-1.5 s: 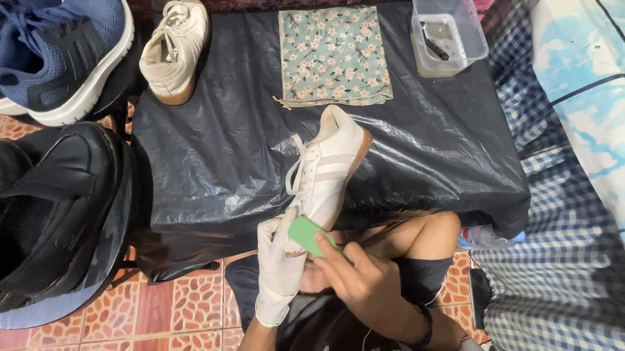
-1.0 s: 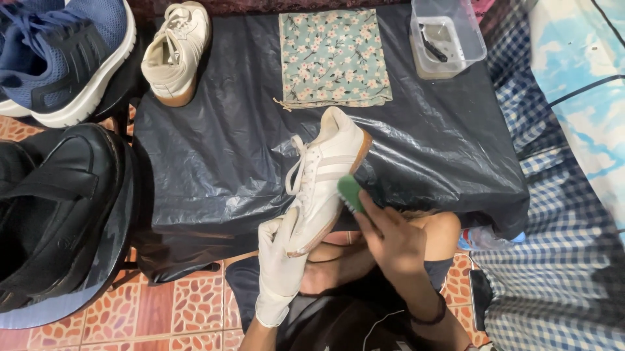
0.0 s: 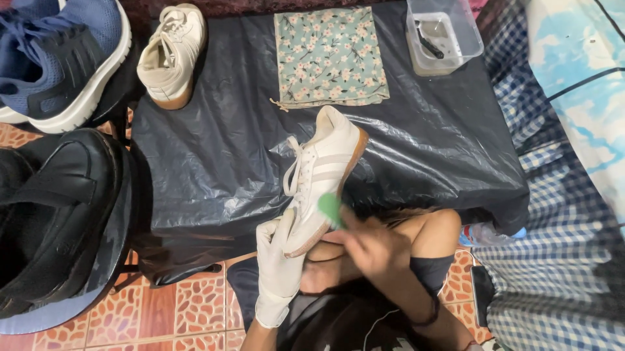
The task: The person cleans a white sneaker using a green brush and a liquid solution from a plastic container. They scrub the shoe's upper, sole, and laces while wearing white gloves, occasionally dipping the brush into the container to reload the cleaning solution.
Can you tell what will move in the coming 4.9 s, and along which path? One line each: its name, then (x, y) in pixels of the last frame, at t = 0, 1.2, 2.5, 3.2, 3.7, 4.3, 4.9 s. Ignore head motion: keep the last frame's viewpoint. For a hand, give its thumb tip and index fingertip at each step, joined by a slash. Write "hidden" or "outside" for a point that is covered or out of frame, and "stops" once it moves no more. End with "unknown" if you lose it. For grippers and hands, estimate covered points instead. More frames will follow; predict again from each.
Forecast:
white sneaker with gum sole: (322, 176) (317, 178) (301, 171) (287, 178) (281, 178) (280, 178) (286, 174)
green scrub brush: (336, 214) (342, 206) (323, 267) (292, 272) (295, 238) (312, 191) (289, 245)
left hand: (304, 236)/(293, 210) (302, 237)/(294, 214) (308, 228)/(307, 225) (275, 222)/(288, 247) (289, 242)/(267, 214) (290, 240)/(269, 215) (279, 235)/(270, 218)
right hand: (340, 233)/(339, 216) (348, 222)/(350, 200) (332, 275)/(333, 273) (300, 279)/(297, 263) (303, 252)/(306, 228) (319, 204)/(316, 181) (296, 254)/(297, 233)

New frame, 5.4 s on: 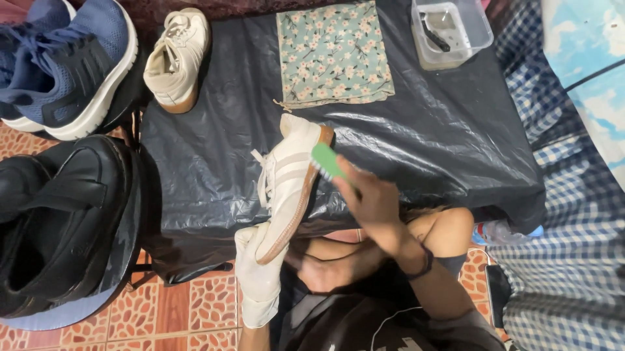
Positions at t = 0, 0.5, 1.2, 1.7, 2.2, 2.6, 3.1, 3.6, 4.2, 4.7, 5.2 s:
white sneaker with gum sole: (291, 183) (289, 179) (289, 176) (291, 179) (293, 176) (298, 174) (303, 169) stops
green scrub brush: (333, 168) (287, 253) (289, 251) (326, 189) (285, 268) (297, 260) (320, 234) (328, 233) (320, 244) (335, 212) (315, 252)
left hand: (288, 243)/(272, 225) (276, 243)/(263, 221) (282, 245)/(266, 219) (295, 240)/(280, 221) (292, 245)/(273, 220) (280, 231)/(280, 235) (302, 234)/(294, 214) (303, 239)/(294, 217) (299, 237)/(289, 215) (303, 238)/(289, 217) (297, 245)/(292, 219)
right hand: (339, 181)/(341, 159) (296, 262)/(294, 242) (298, 264)/(301, 246) (334, 203)/(334, 182) (299, 278)/(292, 258) (312, 266)/(307, 253) (330, 249)/(328, 226) (339, 244)/(337, 224) (326, 259)/(331, 234) (346, 226)/(343, 209) (323, 262)/(323, 243)

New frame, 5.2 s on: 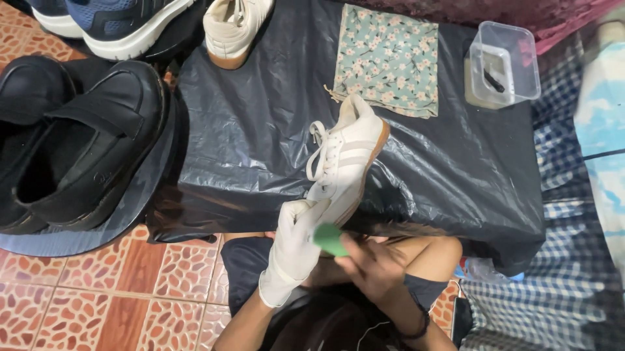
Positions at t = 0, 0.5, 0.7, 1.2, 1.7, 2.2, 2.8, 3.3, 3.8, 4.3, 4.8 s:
white sneaker with gum sole: (346, 160) (368, 170) (379, 148) (386, 112) (386, 119) (383, 122) (390, 122) (370, 126) stops
green scrub brush: (335, 243) (486, 159) (525, 108) (510, 87) (516, 84) (533, 84) (525, 111) (396, 171) (408, 182) (411, 188) (414, 184)
left hand: (320, 231)/(324, 205) (354, 233)/(360, 224) (400, 242)/(376, 208) (428, 165)/(397, 170) (391, 187)/(421, 152) (388, 186)/(415, 148) (400, 152)/(409, 117) (402, 140)/(387, 99) (394, 132)/(388, 109) (390, 123)/(394, 106) (392, 137)/(396, 107)
right hand: (339, 255)/(346, 236) (484, 183)/(493, 159) (523, 138)/(533, 118) (535, 92)/(528, 87) (535, 103)/(544, 98) (538, 122)/(555, 83) (536, 139)/(535, 116) (410, 198)/(403, 182) (422, 207)/(418, 178) (424, 212)/(419, 184) (433, 213)/(424, 182)

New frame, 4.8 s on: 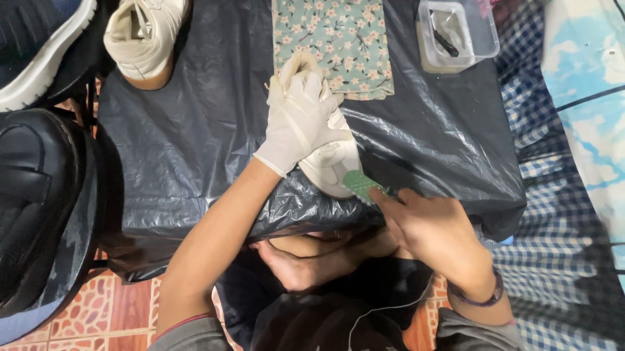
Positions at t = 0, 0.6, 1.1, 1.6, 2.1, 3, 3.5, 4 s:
green scrub brush: (368, 189) (369, 190) (358, 186) (330, 178) (326, 190) (333, 197) (309, 180) (360, 209)
right hand: (394, 217)/(377, 185) (396, 216)/(380, 187) (387, 211)/(368, 183) (355, 196)/(336, 178) (353, 212)/(329, 187) (357, 221)/(341, 191) (329, 203)/(314, 176) (393, 233)/(366, 202)

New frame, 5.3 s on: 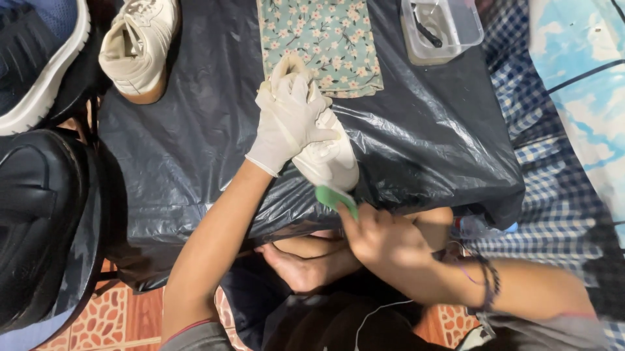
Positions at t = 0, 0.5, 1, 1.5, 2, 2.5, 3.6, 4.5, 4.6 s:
green scrub brush: (339, 202) (303, 179) (322, 195) (352, 202) (310, 186) (355, 197) (377, 168) (337, 164) (334, 161)
right hand: (370, 222)/(346, 192) (321, 195)/(309, 175) (345, 218)/(324, 190) (386, 224)/(359, 198) (340, 200)/(314, 183) (389, 198)/(359, 194) (408, 178)/(380, 164) (349, 192)/(345, 159) (348, 193)/(346, 160)

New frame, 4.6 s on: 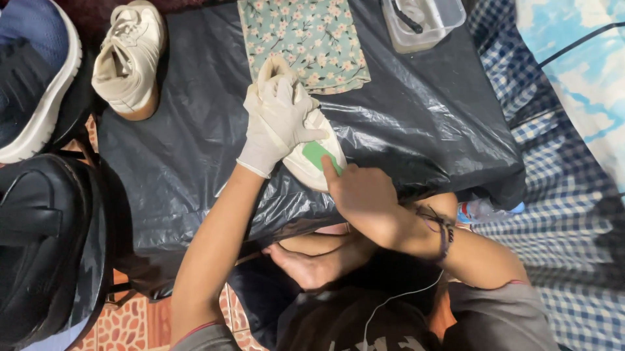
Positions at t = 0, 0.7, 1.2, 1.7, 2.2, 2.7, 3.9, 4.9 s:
white sneaker with gum sole: (297, 124) (297, 127) (296, 126) (296, 125) (295, 127) (295, 126) (297, 128) (263, 145)
green scrub brush: (322, 159) (342, 182) (341, 183) (332, 176) (322, 162) (329, 185) (359, 201) (339, 206)
left hand: (319, 136)/(310, 106) (320, 137)/(310, 106) (320, 138)/(310, 107) (317, 139)/(307, 105) (315, 135)/(307, 105) (318, 139)/(309, 106) (311, 177)/(331, 147) (304, 192)/(275, 178)
right hand: (340, 189)/(334, 157) (361, 208)/(359, 181) (361, 209)/(354, 177) (352, 201)/(344, 172) (336, 186)/(333, 160) (345, 210)/(337, 190) (364, 219)/(371, 199) (346, 225)/(351, 198)

